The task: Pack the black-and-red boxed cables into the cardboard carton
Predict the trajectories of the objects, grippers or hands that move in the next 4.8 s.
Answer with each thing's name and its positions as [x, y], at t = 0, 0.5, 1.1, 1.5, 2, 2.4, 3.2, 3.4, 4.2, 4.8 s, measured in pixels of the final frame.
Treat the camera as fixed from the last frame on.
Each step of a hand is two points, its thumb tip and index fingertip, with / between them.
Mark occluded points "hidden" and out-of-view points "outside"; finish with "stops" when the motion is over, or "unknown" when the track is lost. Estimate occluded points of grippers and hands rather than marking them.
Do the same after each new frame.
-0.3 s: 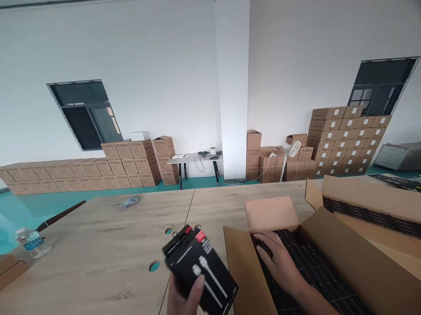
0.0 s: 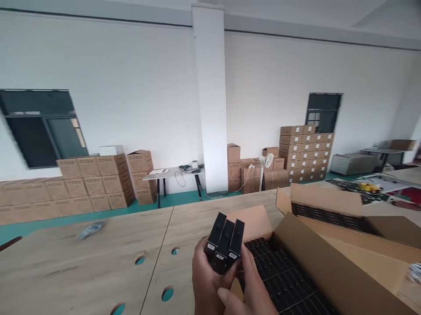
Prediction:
bunch of black-and-red cable boxes: [224, 242] [288, 207] [283, 222] [285, 224] [288, 237] [271, 233] hidden hidden hidden hidden
cardboard carton of boxed cables: [283, 273] [283, 273] [283, 273] [283, 273] [283, 273] [283, 273] [283, 289] [286, 298] outside outside
left hand: [234, 259]/[210, 238] [267, 244]/[259, 214] [279, 265]/[269, 250] [280, 268]/[269, 251] [281, 270]/[270, 250] [280, 269]/[269, 250] [228, 262]/[220, 250] [222, 271]/[213, 258] outside outside
right hand: [223, 287]/[235, 240] [284, 210]/[297, 202] [277, 230]/[288, 226] [277, 231]/[290, 230] [278, 239]/[292, 239] [268, 242]/[278, 233] [342, 302]/[348, 274] outside [286, 311]/outside [266, 291]/[268, 306]

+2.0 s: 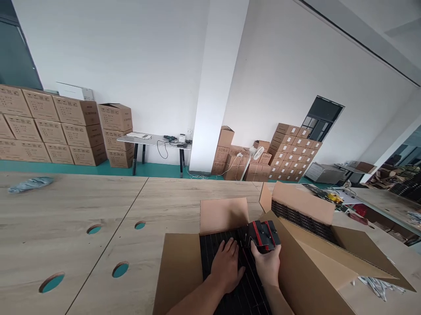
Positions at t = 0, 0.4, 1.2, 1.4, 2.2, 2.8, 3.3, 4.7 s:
bunch of black-and-red cable boxes: [262, 236] [246, 228] hidden hidden hidden hidden hidden hidden
cardboard carton of boxed cables: [237, 271] [237, 271] [244, 282] [244, 291] outside outside outside outside
left hand: [247, 266]/[240, 243] [246, 265]/[240, 244] [194, 252]/[189, 236] [186, 261]/[178, 243] outside outside outside unknown
right hand: [252, 237]/[266, 238] [241, 236]/[252, 229] [298, 305]/[308, 279] outside [244, 311]/outside [229, 289]/[226, 301] [233, 295]/[230, 309] outside

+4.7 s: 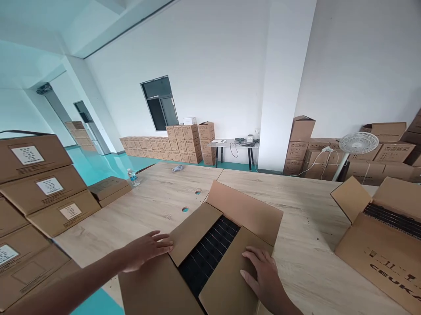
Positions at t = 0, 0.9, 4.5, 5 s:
cardboard carton of boxed cables: [209, 258] [220, 242] hidden hidden
CEUKAZ-printed cardboard carton of boxed cables: [387, 243] [387, 243] outside outside
left hand: [147, 264]/[174, 250] [178, 225]/[179, 220] [366, 212]/[355, 206] [359, 211]/[338, 205]
right hand: [243, 270]/[241, 258] [252, 258]/[244, 250] outside outside

